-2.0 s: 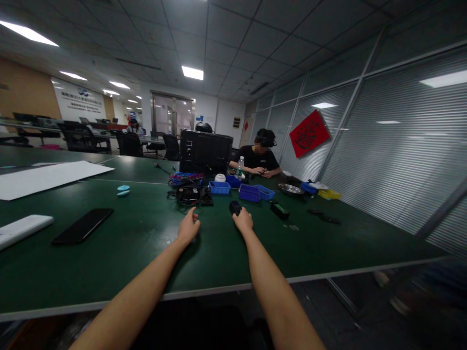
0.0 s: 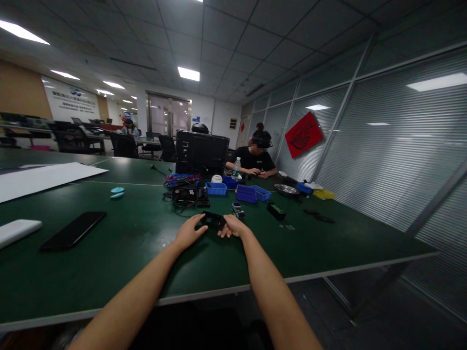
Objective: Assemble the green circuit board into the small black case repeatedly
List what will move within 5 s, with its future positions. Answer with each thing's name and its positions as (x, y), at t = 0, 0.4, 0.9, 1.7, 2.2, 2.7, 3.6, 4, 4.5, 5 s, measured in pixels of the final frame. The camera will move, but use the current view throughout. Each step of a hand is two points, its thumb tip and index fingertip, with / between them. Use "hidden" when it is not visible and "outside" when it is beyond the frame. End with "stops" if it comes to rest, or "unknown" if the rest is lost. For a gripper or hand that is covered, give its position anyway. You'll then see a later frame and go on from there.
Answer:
small black case: (212, 222) (211, 225) (209, 225) (209, 226) (209, 226) (208, 225) (207, 226) (207, 225) (208, 224) (244, 212)
green circuit board: (238, 209) (235, 206) (237, 208) (227, 210) (225, 212) (219, 212) (208, 214) (207, 220) (208, 220) (245, 209)
left hand: (206, 227)/(205, 214) (202, 228)/(203, 225) (203, 227)/(203, 221) (203, 227)/(203, 221) (203, 226)/(202, 221) (203, 227)/(202, 217) (202, 229)/(195, 208) stops
right hand: (221, 218)/(218, 226) (234, 208)/(233, 210) (237, 213)/(243, 214) (231, 211)/(236, 208) (228, 213)/(231, 214) (222, 219)/(225, 210) (215, 221)/(214, 212) (214, 223)/(213, 212) (212, 228)/(213, 218) (244, 212)/(252, 211)

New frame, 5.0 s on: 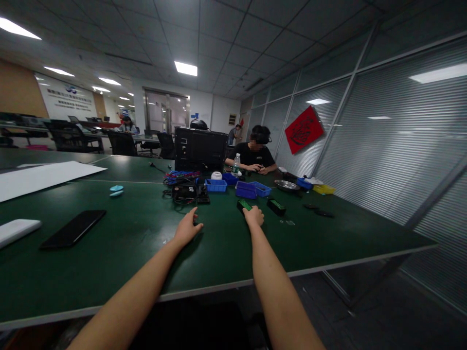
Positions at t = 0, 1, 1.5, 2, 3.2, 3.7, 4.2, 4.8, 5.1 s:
small black case: (244, 208) (239, 208) (228, 211) (214, 214) (164, 212) (116, 211) (133, 208) (193, 217) (199, 216)
green circuit board: (245, 205) (235, 207) hidden hidden hidden hidden hidden hidden hidden
left hand: (201, 225)/(196, 208) (201, 224)/(198, 209) (201, 224)/(198, 210) (203, 222)/(198, 209) (170, 215)/(168, 206) (124, 210)/(109, 206) (138, 214)/(135, 205) (191, 226)/(185, 206) (191, 229)/(193, 218)
right hand: (244, 208)/(252, 207) (238, 212)/(245, 208) (228, 207)/(233, 205) (217, 213)/(218, 212) (213, 218)/(212, 218) (213, 219)/(212, 218) (214, 219)/(212, 218) (213, 218)/(212, 218) (207, 213)/(211, 208)

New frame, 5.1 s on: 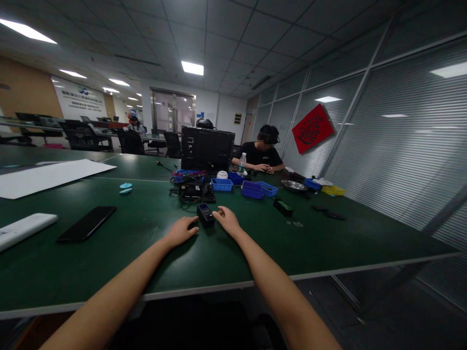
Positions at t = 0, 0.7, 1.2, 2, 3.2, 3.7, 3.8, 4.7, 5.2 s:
small black case: (206, 215) (242, 205) (250, 202) (232, 208) (217, 210) (217, 210) (217, 210) (217, 210) (202, 219)
green circuit board: hidden hidden hidden (250, 207) hidden (242, 203) (237, 205) (229, 207) (215, 211)
right hand: (213, 213)/(217, 208) (241, 210)/(249, 209) (249, 206)/(257, 206) (228, 213)/(230, 202) (248, 202)/(247, 200) (244, 209)/(248, 205) (242, 207)/(248, 204) (230, 212)/(234, 206) (222, 218)/(220, 210)

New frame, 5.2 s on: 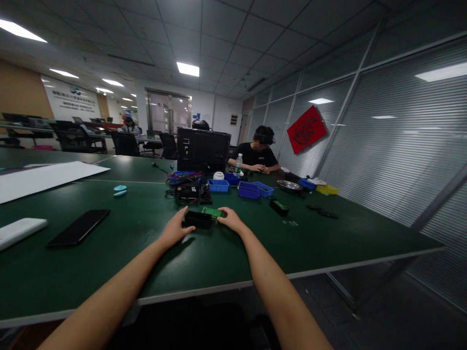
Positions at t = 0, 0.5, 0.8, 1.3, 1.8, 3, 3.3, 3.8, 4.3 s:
small black case: (198, 220) (207, 222) (206, 223) (206, 223) (206, 222) (227, 210) (219, 211) (217, 211) (198, 216)
green circuit board: (212, 212) (219, 200) (208, 210) (207, 215) (206, 218) (222, 212) hidden hidden hidden
left hand: (193, 227)/(187, 207) (201, 227)/(198, 214) (200, 227)/(197, 214) (201, 227)/(197, 214) (200, 226)/(196, 212) (197, 225)/(197, 215) (197, 225)/(197, 215) (197, 223)/(196, 215) (194, 215)/(191, 209)
right hand: (218, 219)/(216, 211) (223, 207)/(224, 200) (215, 215)/(213, 205) (214, 220)/(211, 211) (210, 225)/(211, 215) (227, 216)/(233, 211) (221, 219)/(225, 208) (216, 215)/(223, 210) (203, 223)/(203, 213)

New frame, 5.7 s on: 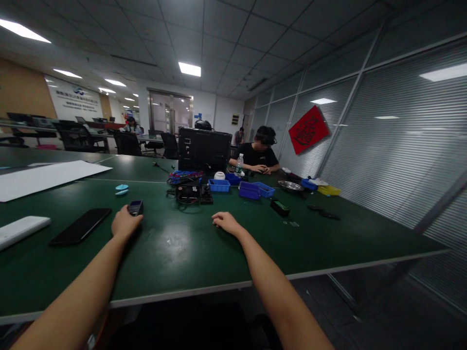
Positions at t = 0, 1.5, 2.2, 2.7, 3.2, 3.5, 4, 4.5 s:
small black case: hidden (135, 209) (145, 200) (136, 208) (163, 212) (198, 218) (199, 217) (224, 208)
right hand: (215, 222)/(211, 219) (214, 222)/(211, 220) (214, 222)/(211, 219) (214, 222)/(211, 220) (214, 222)/(210, 219) (216, 210)/(215, 208) (191, 229)/(192, 216) (224, 217)/(221, 210)

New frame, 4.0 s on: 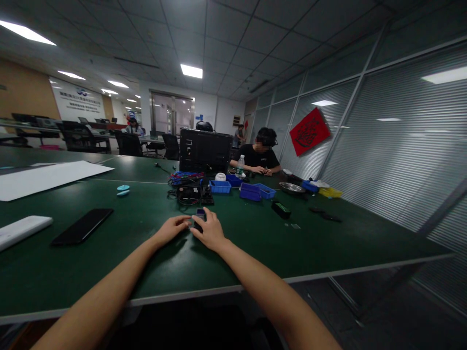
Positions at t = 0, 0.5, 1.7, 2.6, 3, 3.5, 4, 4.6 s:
small black case: (200, 218) (225, 209) (246, 208) stops
right hand: (192, 230)/(193, 217) (225, 218)/(222, 212) (246, 214)/(252, 205) (245, 210)/(252, 208) (245, 211)/(252, 208) (244, 210)/(253, 208) (245, 211)/(252, 210) (245, 212)/(251, 206)

